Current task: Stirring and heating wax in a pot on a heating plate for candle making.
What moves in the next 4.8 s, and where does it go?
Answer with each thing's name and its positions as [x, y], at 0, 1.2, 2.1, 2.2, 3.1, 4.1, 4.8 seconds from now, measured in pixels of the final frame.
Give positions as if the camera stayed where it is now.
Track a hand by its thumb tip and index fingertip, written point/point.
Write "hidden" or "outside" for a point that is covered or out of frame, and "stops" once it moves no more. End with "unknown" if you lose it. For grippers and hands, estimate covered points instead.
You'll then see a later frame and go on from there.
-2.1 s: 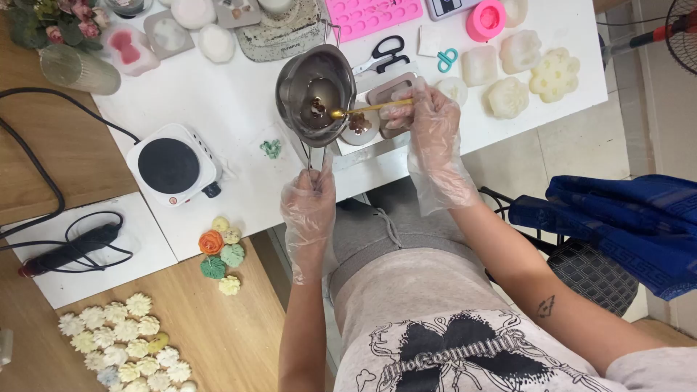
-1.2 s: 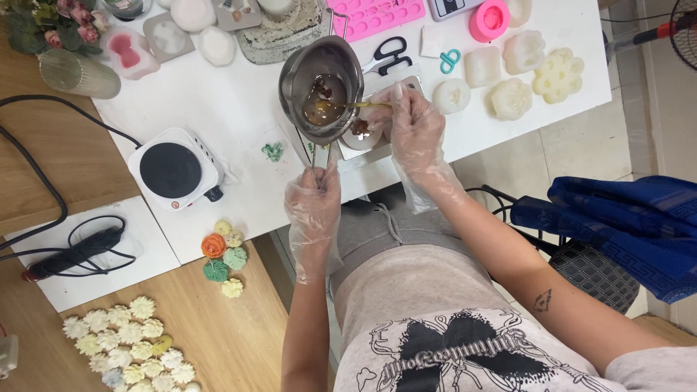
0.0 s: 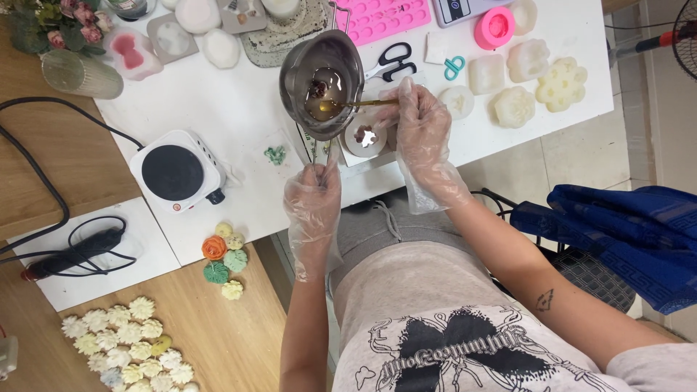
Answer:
steel melting pot with wire handle: [321, 84] [319, 85] [323, 86] [325, 85] [330, 88] [348, 97] [346, 108]
small gold spoon: [362, 103] [391, 133] [363, 104] [358, 102] [363, 113] [378, 102] [380, 103]
left hand: [331, 164]/[325, 178] [329, 162]/[321, 178] [332, 166]/[326, 179] [334, 167]/[326, 179] [335, 169]/[328, 181] [339, 172]/[329, 185] [334, 182]/[323, 192]
right hand: [405, 83]/[387, 99] [447, 127]/[428, 135] [406, 104]/[393, 106] [402, 98]/[386, 104] [388, 104]/[377, 110] [412, 100]/[410, 103] [412, 97]/[406, 103]

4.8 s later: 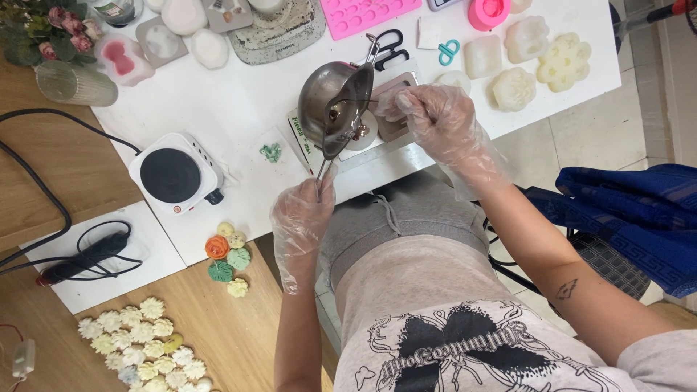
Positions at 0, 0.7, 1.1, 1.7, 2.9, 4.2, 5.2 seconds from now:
steel melting pot with wire handle: [334, 107] [333, 109] [329, 107] [314, 104] [182, 177] [164, 187] [129, 203]
small gold spoon: [365, 101] [364, 102] [369, 101] [367, 88] [140, 196] stops
yellow-handled craft tool with white tip: hidden hidden hidden hidden [318, 37] [318, 37] outside
left hand: [326, 182]/[315, 193] [325, 178]/[315, 196] [325, 183]/[314, 194] [324, 176]/[316, 200] [237, 206]/[252, 225] [221, 216]/[203, 226] [272, 246]/[243, 268]
right hand: [397, 95]/[393, 100] [394, 96]/[390, 102] [397, 91]/[391, 103] [420, 58]/[398, 76] [142, 165]/[156, 161] [320, 24]/outside outside

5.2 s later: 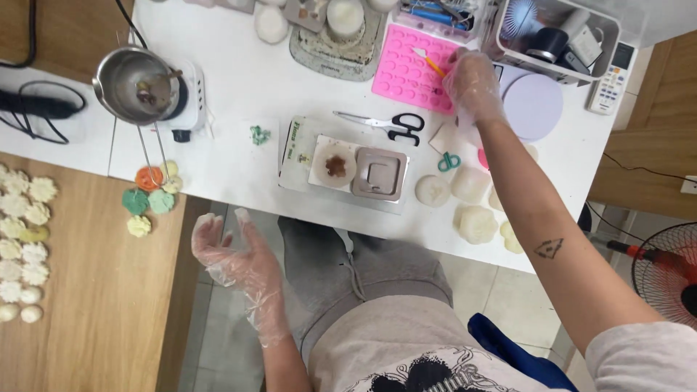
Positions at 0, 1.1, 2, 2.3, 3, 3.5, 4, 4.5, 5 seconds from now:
yellow-handled craft tool with white tip: [433, 65] hidden [406, 167] [398, 162] stops
left hand: [245, 219]/[205, 222] [343, 205]/[310, 173] [357, 195]/[330, 148] stops

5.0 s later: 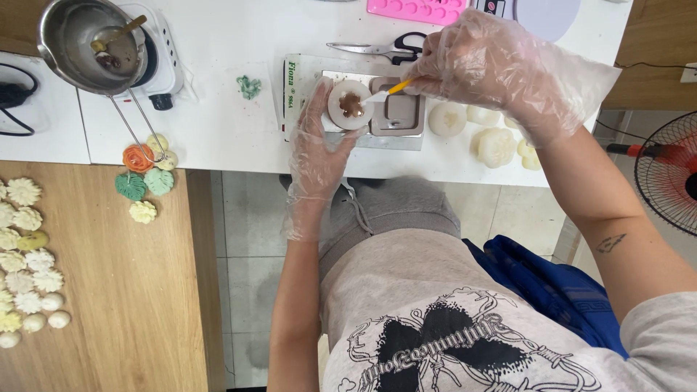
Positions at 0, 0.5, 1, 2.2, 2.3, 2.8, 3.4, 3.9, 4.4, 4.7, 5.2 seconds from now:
yellow-handled craft tool with white tip: [400, 86] [401, 89] [404, 92] [381, 65] [379, 66] [369, 70] [371, 73] [371, 74] [369, 78] [369, 78] [361, 68]
right hand: [413, 90]/[419, 68] [413, 92]/[418, 71] [416, 95]/[416, 77] [401, 68]/[400, 47] [396, 64]/[394, 46] [383, 66]/[382, 45] [386, 69]/[387, 48] [385, 68]/[386, 50] [385, 68]/[385, 51] [386, 68]/[386, 52] [378, 60]/[378, 42]

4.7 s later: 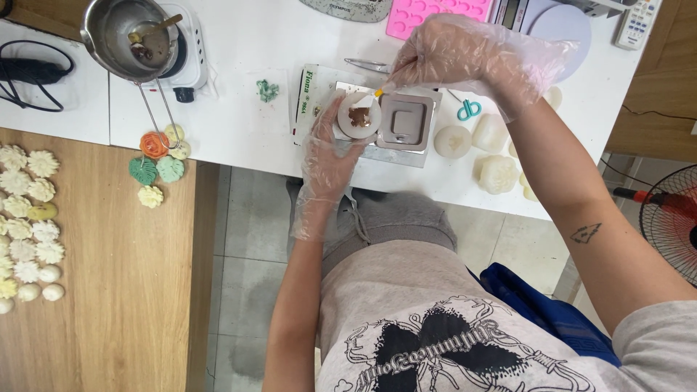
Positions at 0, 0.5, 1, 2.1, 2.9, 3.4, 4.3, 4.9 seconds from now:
yellow-handled craft tool with white tip: [380, 91] [374, 80] [224, 34] [210, 75] outside [445, 58] [398, 82] [386, 85]
left hand: [368, 141]/[338, 94] [367, 141]/[338, 96] [350, 158]/[309, 114] [208, 133]/[182, 127] [194, 129]/[135, 122] [358, 149]/[323, 97] [382, 138]/[350, 95] [378, 143]/[349, 97]
right hand: [397, 83]/[399, 69] [391, 75]/[392, 59] [237, 40]/[237, 28] [228, 76]/[222, 71] [313, 14]/outside [469, 59]/[463, 44] [422, 73]/[418, 60] [404, 74]/[400, 61]

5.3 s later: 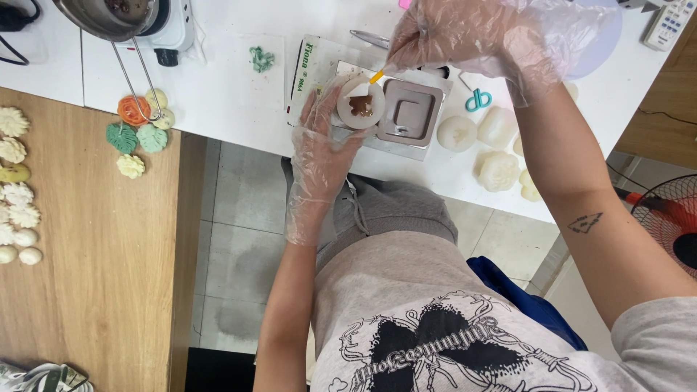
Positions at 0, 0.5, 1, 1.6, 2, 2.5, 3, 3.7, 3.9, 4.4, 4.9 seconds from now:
yellow-handled craft tool with white tip: [377, 76] [377, 77] [380, 74] [376, 75] [378, 77] [374, 78] [372, 79] [248, 40] [194, 53] [162, 26] [439, 49]
left hand: [367, 136]/[336, 86] [367, 136]/[336, 86] [367, 138]/[336, 87] [367, 136]/[335, 85] [366, 138]/[334, 90] [365, 138]/[334, 90] [367, 138]/[333, 91] [173, 94]/[191, 66] [135, 90]/[170, 54] [115, 78]/[159, 48] [314, 124]/[299, 89]
right hand: [392, 66]/[393, 50] [393, 65]/[391, 53] [400, 60]/[398, 48] [395, 70]/[398, 54] [397, 69]/[398, 52] [392, 69]/[395, 54] [394, 71]/[395, 57] [264, 45]/[265, 36] [211, 55]/[210, 47] [181, 29]/[184, 17] [448, 68]/[448, 53]

